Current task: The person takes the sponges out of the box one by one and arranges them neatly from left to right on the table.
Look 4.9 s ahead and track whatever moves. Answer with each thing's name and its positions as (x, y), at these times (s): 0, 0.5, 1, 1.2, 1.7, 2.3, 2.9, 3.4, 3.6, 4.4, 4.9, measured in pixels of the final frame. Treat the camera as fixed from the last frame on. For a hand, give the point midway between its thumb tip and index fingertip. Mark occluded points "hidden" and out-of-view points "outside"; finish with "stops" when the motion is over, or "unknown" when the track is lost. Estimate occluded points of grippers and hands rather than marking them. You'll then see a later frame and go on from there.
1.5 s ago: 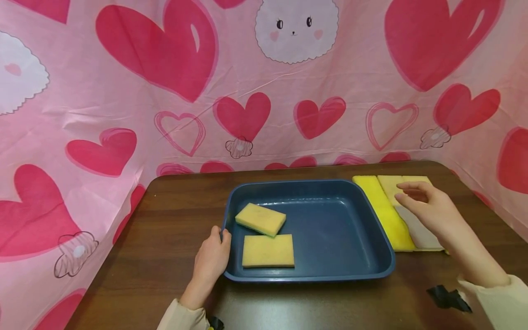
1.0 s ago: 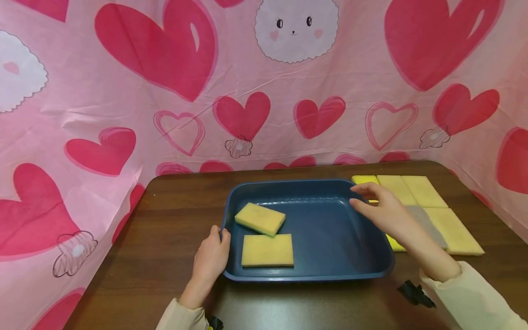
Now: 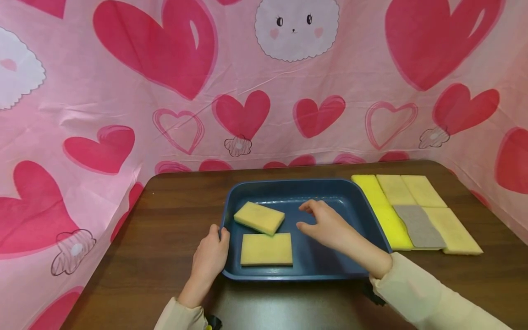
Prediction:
right hand: (299, 220) (289, 229) (282, 236) (280, 236) (273, 235) (272, 230) (271, 230) (273, 233) (274, 232) (281, 235) (280, 239)

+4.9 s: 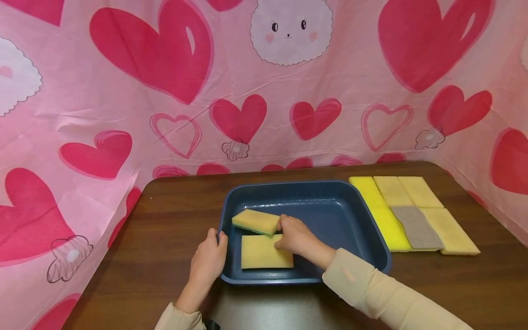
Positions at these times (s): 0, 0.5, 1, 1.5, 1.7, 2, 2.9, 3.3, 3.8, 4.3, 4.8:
flat yellow sponge: (266, 252) (267, 250) (266, 247) (266, 245) (266, 244) (267, 241) (272, 232) (282, 227) (296, 220) (310, 211) (328, 207)
yellow sponge with green scouring side: (256, 223) (255, 223) (255, 221) (257, 219) (257, 217) (259, 216) (257, 211) (258, 215) stops
right hand: (278, 242) (280, 241) (278, 241) (279, 240) (279, 239) (280, 237) (288, 232) (299, 228) (313, 224) (329, 217) (346, 214)

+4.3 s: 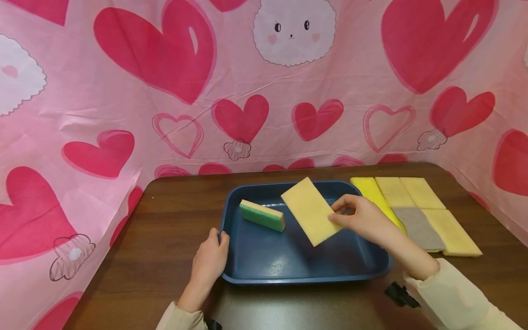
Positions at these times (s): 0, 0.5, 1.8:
flat yellow sponge: (312, 212) (330, 207) (379, 211)
right hand: (331, 217) (348, 215) (399, 227)

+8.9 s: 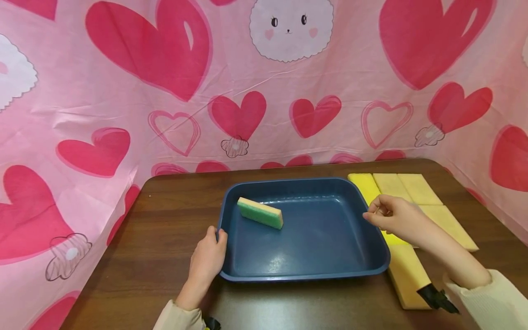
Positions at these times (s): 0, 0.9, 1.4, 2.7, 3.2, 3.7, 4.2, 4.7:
yellow sponge with green scouring side: (260, 213) (260, 213) (260, 213) (257, 214) (258, 214) (260, 212) (263, 208) (266, 199)
right hand: (368, 218) (297, 199) (274, 204) (258, 216) (261, 216) (262, 213) (268, 207) (273, 199)

